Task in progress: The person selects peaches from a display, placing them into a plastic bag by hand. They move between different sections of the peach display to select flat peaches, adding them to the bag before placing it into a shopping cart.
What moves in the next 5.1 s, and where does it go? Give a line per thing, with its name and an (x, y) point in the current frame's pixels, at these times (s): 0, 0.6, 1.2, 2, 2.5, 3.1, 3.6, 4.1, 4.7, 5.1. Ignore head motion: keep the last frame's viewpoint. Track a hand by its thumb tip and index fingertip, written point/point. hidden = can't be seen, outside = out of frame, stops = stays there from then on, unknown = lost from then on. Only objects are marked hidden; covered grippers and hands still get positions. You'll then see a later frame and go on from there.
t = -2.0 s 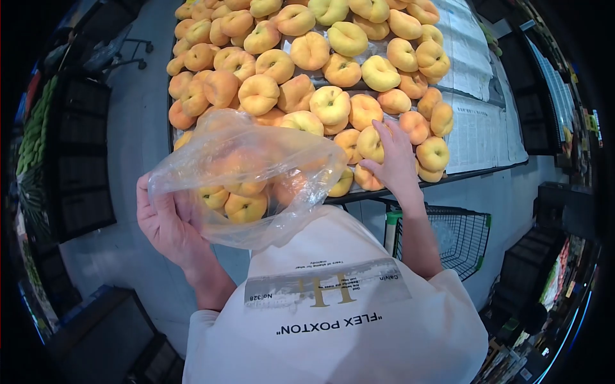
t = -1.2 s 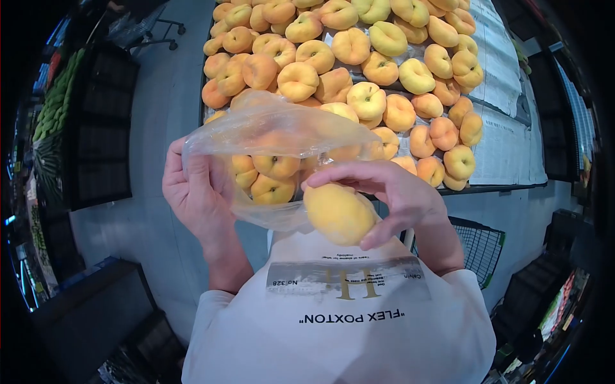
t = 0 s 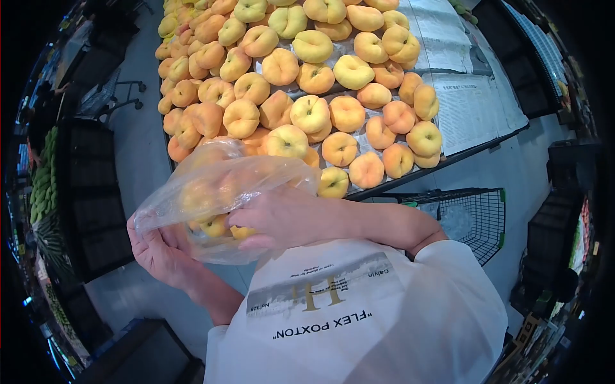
clear plastic bag: (229, 202) (230, 206) (228, 207) (221, 206) (219, 211) (215, 212) (213, 216) (204, 215) (210, 219) (210, 215)
yellow flat peach: (246, 228) (244, 224) (239, 227) (232, 227) hidden hidden hidden hidden hidden hidden
golden flat peach: (426, 101) (426, 101) (423, 96) (416, 107) (225, 223) (220, 238) (210, 236) (206, 250) hidden hidden
left hand: (141, 222)/(152, 212) (142, 218)/(152, 208) (143, 219)/(153, 214) (145, 216)/(154, 211) (154, 224)/(161, 220) (147, 227)/(153, 222) (139, 224)/(148, 221) (150, 219)/(156, 217) (191, 218)/(191, 209) (269, 243)/(200, 226)
right hand: (245, 232)/(235, 218) (415, 116)/(431, 84) (410, 104)/(429, 82) (447, 112)/(414, 77) (237, 242)/(208, 209) (232, 240)/(211, 236) (290, 224)/(260, 187) (245, 231)/(219, 181) (204, 202)/(202, 196) (198, 167)/(202, 170)

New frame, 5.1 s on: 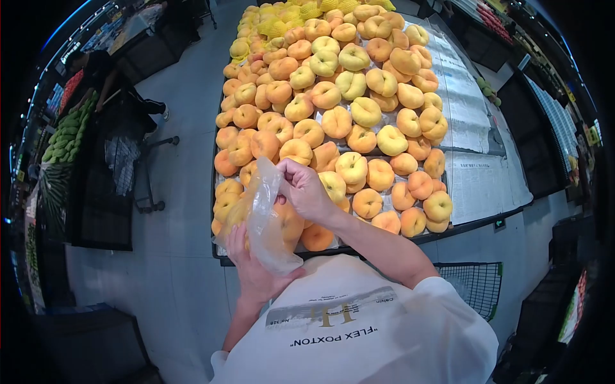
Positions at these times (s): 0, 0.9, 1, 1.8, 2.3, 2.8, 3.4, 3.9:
clear plastic bag: (264, 219) (250, 231) (269, 244) (527, 326) (509, 345) (473, 311) (449, 292) (469, 294)
shopping cart with green trim: (466, 288) (466, 288) (466, 288) (466, 288) (464, 318) (461, 316) (457, 312) (460, 310)
left hand: (303, 259)/(255, 224) (259, 232)/(258, 216) (300, 253)/(295, 237) (465, 309)/(478, 297) (424, 315)/(426, 305) (423, 312)/(424, 305) (424, 305)/(426, 299) (426, 305)/(428, 299)
right hand: (269, 177)/(270, 181) (275, 277)/(270, 218) (280, 278)/(278, 223) (475, 315)/(484, 309) (487, 328)/(485, 326) (455, 301)/(453, 303) (432, 292)/(432, 294) (444, 285)/(441, 284)

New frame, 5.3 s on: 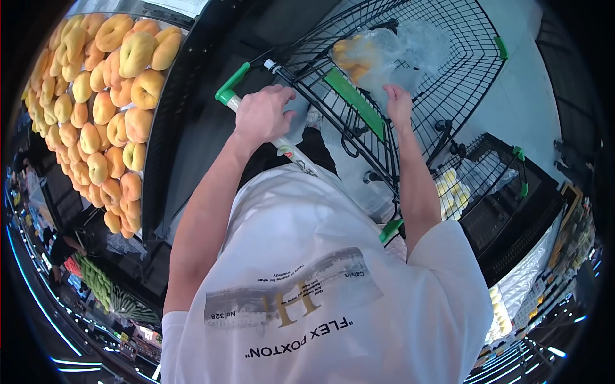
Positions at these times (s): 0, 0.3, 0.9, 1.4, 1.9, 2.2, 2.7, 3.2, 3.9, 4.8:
clear plastic bag: (399, 67) (369, 75) (261, 104) (133, 172) (146, 229) (136, 187) (94, 228) (104, 190) (142, 148) (113, 160)
shopping cart with green trim: (384, 91) (393, 80) (383, 58) stops
left hand: (288, 114)/(290, 101) (298, 101)/(292, 88) (202, 153)/(212, 127) (150, 244)/(149, 243) (190, 253)/(180, 250) (156, 230)/(157, 226) (119, 265)/(121, 265) (113, 236)/(110, 236) (118, 202)/(111, 205) (102, 220)/(98, 222)
right hand: (387, 87)/(384, 87) (370, 69)/(359, 64) (239, 211)/(226, 208) (205, 233)/(191, 221) (188, 221)/(185, 216) (166, 226)/(163, 221) (100, 220)/(98, 212) (134, 191)/(133, 184) (390, 185)/(398, 182) (311, 267)/(326, 260)

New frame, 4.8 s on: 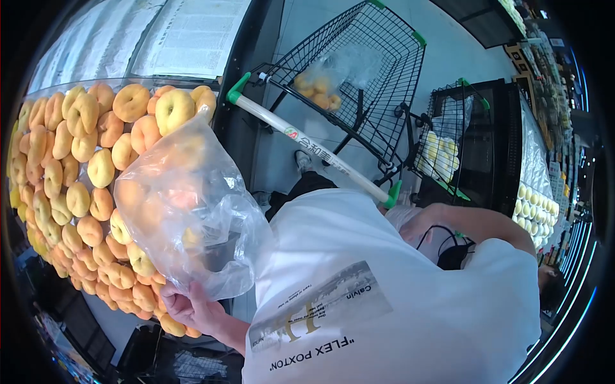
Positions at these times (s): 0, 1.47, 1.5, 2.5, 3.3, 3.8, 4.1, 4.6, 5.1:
clear plastic bag: (192, 206) (164, 346) (165, 344) (153, 333) (134, 309) (125, 317) (130, 321) (121, 329) (123, 336)
golden flat peach: (83, 113) (83, 113) (83, 113) (83, 113) (83, 113) (83, 113) (84, 121) (87, 261) (157, 317)
left hand: (192, 284)/(185, 289) (181, 349)/(158, 363) (178, 343)/(157, 355) (197, 350)/(205, 356) (151, 346)/(140, 343) (141, 358)/(142, 348) (145, 361)/(142, 350) (134, 357)/(129, 342) (136, 353)/(125, 336)
right hand: (399, 242)/(401, 238) (172, 326)/(156, 332) (170, 326)/(155, 331) (155, 303)/(121, 306) (148, 260)/(119, 279) (88, 150)/(56, 147) (96, 129)/(63, 134) (97, 297)/(63, 261) (168, 335)/(149, 324)

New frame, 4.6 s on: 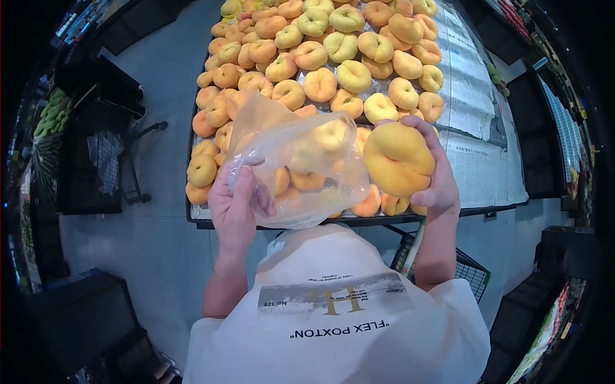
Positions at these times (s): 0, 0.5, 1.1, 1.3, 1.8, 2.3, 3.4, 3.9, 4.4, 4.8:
clear plastic bag: (296, 163) (293, 169) (299, 169) (284, 165) (273, 199) (309, 204) (328, 184) (327, 191) (323, 197) (325, 198)
golden flat peach: (398, 158) (298, 205) (279, 168) (265, 159) hidden hidden (354, 190) (336, 194) (324, 201) (334, 202)
yellow flat peach: (407, 65) (407, 65) (407, 65) (407, 65) (407, 65) (407, 65) (407, 65) (370, 45) (371, 46) (376, 45)
left hand: (243, 167)/(260, 160) (271, 185)/(286, 167) (234, 183)/(267, 171) (209, 177)/(235, 163) (175, 197)/(210, 182) (223, 174)/(255, 172) (239, 169)/(260, 168) (237, 181)/(256, 178) stops
right hand: (411, 200)/(398, 117) (286, 224)/(268, 183) (266, 148)/(262, 130) (249, 143)/(248, 136) (263, 193)/(247, 173) (291, 222)/(277, 197) (389, 69)/(395, 50) (370, 63)/(368, 28) (370, 64)/(366, 31) (365, 62)/(376, 30)

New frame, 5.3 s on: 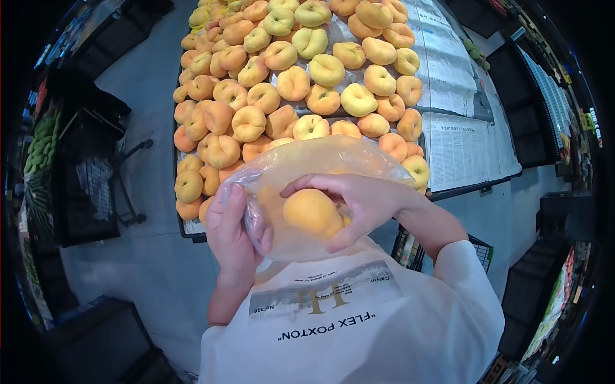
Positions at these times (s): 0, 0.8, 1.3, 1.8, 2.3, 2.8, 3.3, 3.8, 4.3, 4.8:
clear plastic bag: (312, 197) (303, 207) (317, 189) (310, 191) (314, 188) (308, 190) (306, 190) (304, 190) (302, 190) (310, 181)
yellow flat peach: (313, 213) (282, 199) (312, 188) (303, 190) (294, 188) hidden hidden hidden hidden hidden
yellow-orange flat peach: (415, 172) (415, 172) (415, 172) (414, 168) (323, 204) (304, 185) hidden hidden hidden hidden
orange flat peach: (392, 148) (392, 148) (392, 148) (392, 148) (392, 148) (392, 148) (392, 148) (390, 147) (373, 206) (288, 187)
left hand: (230, 185)/(255, 174) (215, 188)/(239, 175) (228, 179)/(249, 180) (222, 180)/(247, 171) (236, 172)/(263, 158) (232, 179)/(258, 166) unknown
right hand: (328, 250)/(288, 195) (298, 226)/(288, 194) (410, 169)/(420, 141) (407, 181)/(419, 151) (327, 240)/(301, 181) (312, 187)/(309, 160) (396, 162)/(400, 142) (393, 164)/(393, 130) (386, 245)/(361, 174) (296, 208)/(292, 174)

